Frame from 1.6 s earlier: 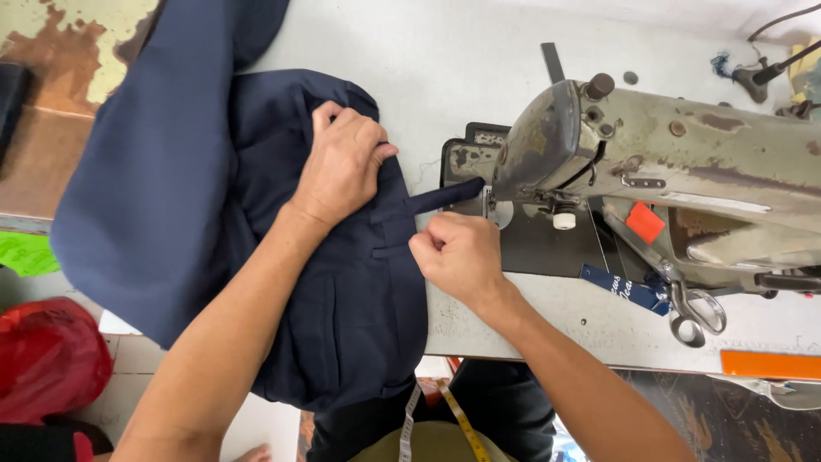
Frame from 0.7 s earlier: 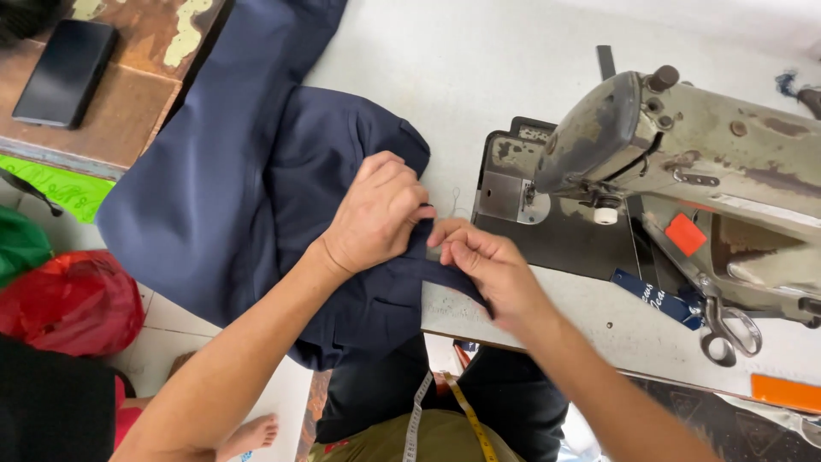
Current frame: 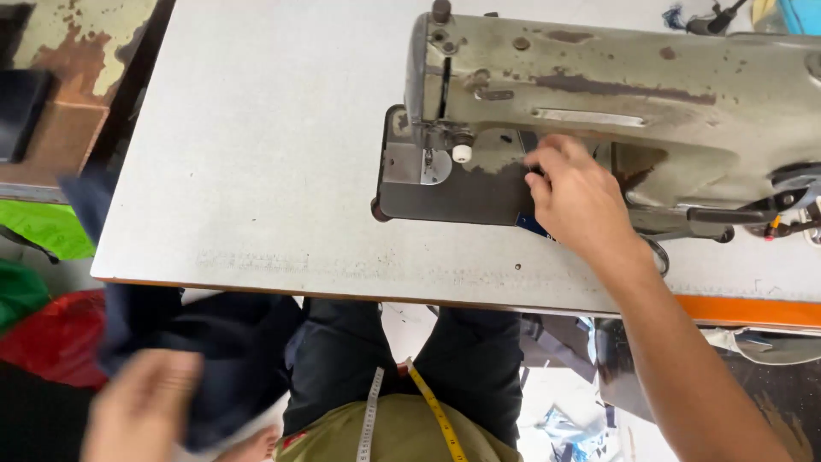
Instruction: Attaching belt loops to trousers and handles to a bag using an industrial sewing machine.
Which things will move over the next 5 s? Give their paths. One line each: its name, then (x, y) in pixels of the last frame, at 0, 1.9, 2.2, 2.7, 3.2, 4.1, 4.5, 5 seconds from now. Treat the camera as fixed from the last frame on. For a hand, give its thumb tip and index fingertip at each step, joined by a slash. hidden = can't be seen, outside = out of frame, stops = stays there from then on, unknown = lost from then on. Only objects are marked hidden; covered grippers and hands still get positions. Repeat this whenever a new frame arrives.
navy blue trousers: (205, 359) (388, 346) stops
black tote bag with handles: hidden (220, 208) (198, 189) (197, 190) (215, 187) (196, 174) (199, 187) (211, 188)
left hand: (201, 348)/(202, 360) (342, 272)/(326, 277) (339, 254)/(326, 251) (284, 243)/(296, 235) (284, 227)/(300, 224) (265, 235)/(271, 189) (245, 144)/(256, 133) (323, 186)/(341, 160)
right hand: (531, 178)/(524, 170) (383, 243)/(368, 204) (372, 213)/(353, 184) (332, 267)/(329, 215) (392, 241)/(367, 224) (309, 207)/(307, 179) (308, 246)/(303, 218) (332, 243)/(316, 213)

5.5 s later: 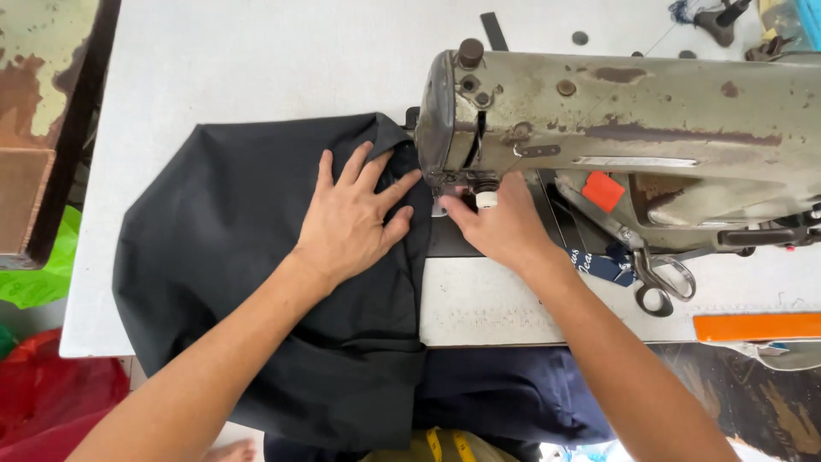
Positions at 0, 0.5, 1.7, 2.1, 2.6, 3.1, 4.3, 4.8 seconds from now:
black tote bag with handles: (282, 269) (318, 286) (310, 277) (313, 263) (307, 258) (307, 287) (316, 290) (311, 283)
left hand: (410, 207)/(418, 170) (451, 243)/(426, 181) (424, 190)/(415, 191) (417, 248)/(434, 236) (366, 279)/(362, 204) (438, 366)/(432, 313) (339, 397)/(323, 402) (431, 265)/(426, 232)
right hand: (443, 186)/(464, 186) (465, 218)/(469, 205) (457, 281)/(442, 277) (464, 283)/(441, 272) (495, 278)/(483, 247) (492, 386)/(489, 387) (599, 361)/(585, 338) (385, 433)/(406, 403)

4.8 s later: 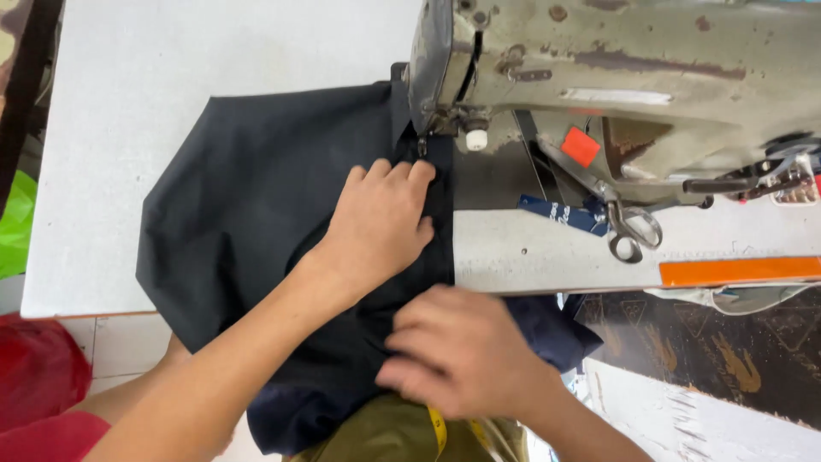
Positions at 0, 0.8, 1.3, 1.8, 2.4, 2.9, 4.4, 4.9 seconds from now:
black tote bag with handles: (301, 237) (301, 224) (306, 233) (299, 226) (300, 227) (305, 216) (307, 199) (305, 199)
left hand: (422, 219)/(418, 185) (423, 210)/(418, 153) (418, 186)/(406, 173) (407, 172)/(413, 162) (413, 176)/(414, 163) (411, 167)/(415, 151) (411, 193)/(417, 158) (389, 96)/(397, 86)
right hand: (387, 360)/(404, 339) (435, 208)/(427, 184) (433, 214)/(428, 187) (426, 203)/(423, 171) (437, 134)/(445, 118) (675, 173)/(663, 174) (658, 197)/(656, 178) unknown

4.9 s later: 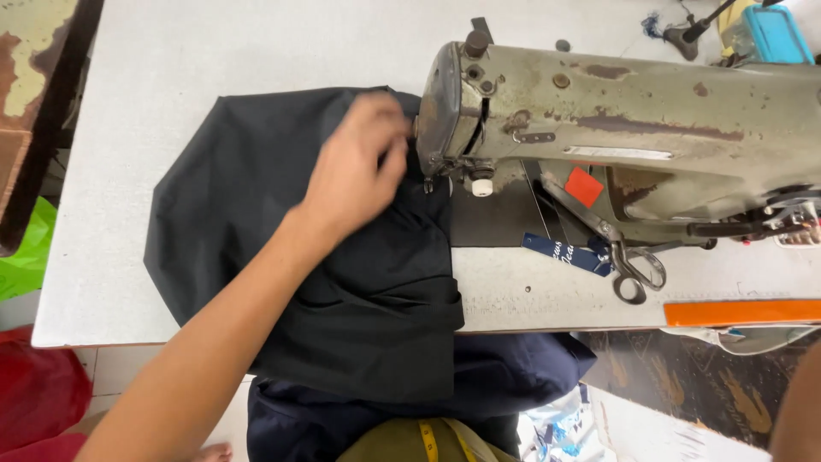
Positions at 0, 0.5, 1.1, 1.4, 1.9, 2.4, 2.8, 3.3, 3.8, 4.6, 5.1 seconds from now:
black tote bag with handles: (314, 237) (258, 252) (212, 271) (191, 284) (188, 292) (186, 292) (186, 286) (235, 288) (273, 272) (285, 293) (283, 278)
left hand: (398, 142)/(406, 133) (401, 133)/(376, 124) (346, 129)/(326, 133) (326, 154)/(308, 153) (315, 152)/(295, 161) (314, 152)/(293, 160) (328, 153)/(304, 159) (387, 177)/(370, 165) (423, 169)/(408, 159) (448, 236)/(446, 263) (412, 228)/(405, 226)

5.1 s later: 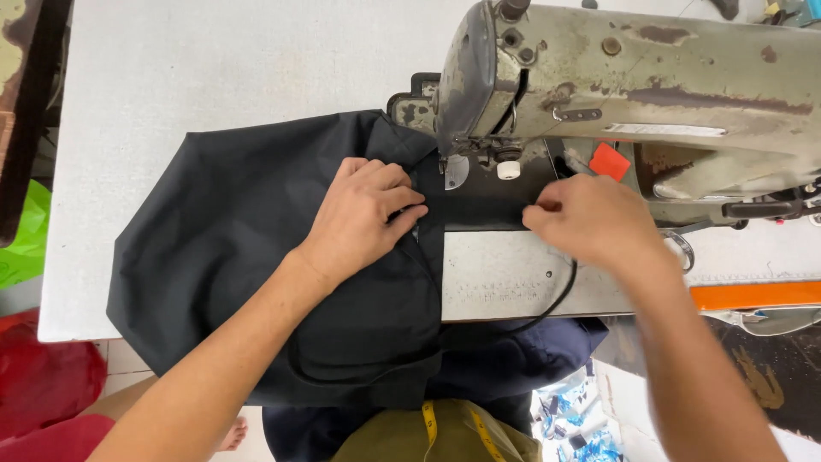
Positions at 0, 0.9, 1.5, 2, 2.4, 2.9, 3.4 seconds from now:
black tote bag with handles: (289, 263) (289, 261) (293, 249) (289, 238) stops
left hand: (422, 208)/(415, 206) (432, 214)/(424, 198) (432, 193)/(430, 175) (429, 183)/(431, 163) stops
right hand: (535, 219)/(540, 224) (454, 182)/(454, 180) (461, 200)/(449, 188) (472, 158)/(483, 134) (494, 158)/(507, 170) (705, 226)/(704, 204) (701, 228)/(728, 196)

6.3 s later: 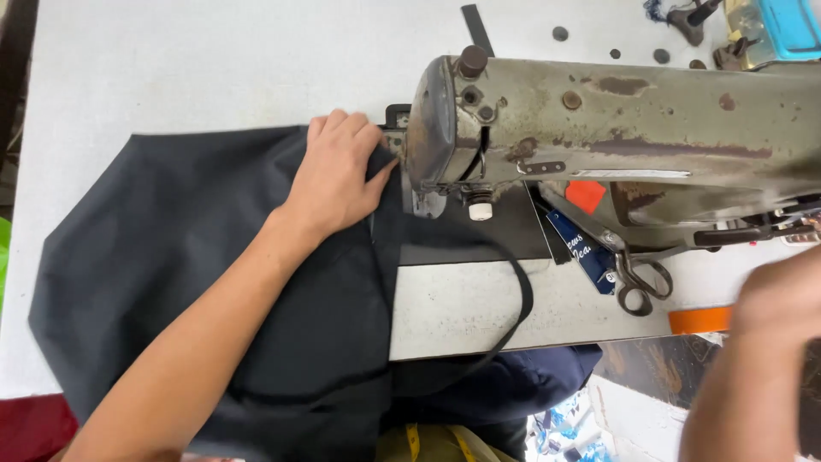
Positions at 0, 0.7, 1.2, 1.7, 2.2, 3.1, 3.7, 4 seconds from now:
black tote bag with handles: (224, 289) (160, 321) (157, 333) (156, 316) (171, 319) (243, 185) (214, 217) (270, 180)
left hand: (392, 172)/(376, 156) (291, 187)/(285, 197) (292, 200)/(288, 197) (271, 168)/(267, 162) (298, 230)/(339, 207) (381, 227)/(386, 200) (384, 226)/(401, 195) (422, 226)/(422, 215)
right hand: (757, 289)/(744, 257) (384, 255)/(431, 277) (421, 239)/(420, 271) (500, 219)/(488, 246) (388, 357)/(379, 331) (482, 218)/(506, 219) (477, 214)/(445, 211) (463, 254)/(448, 237)

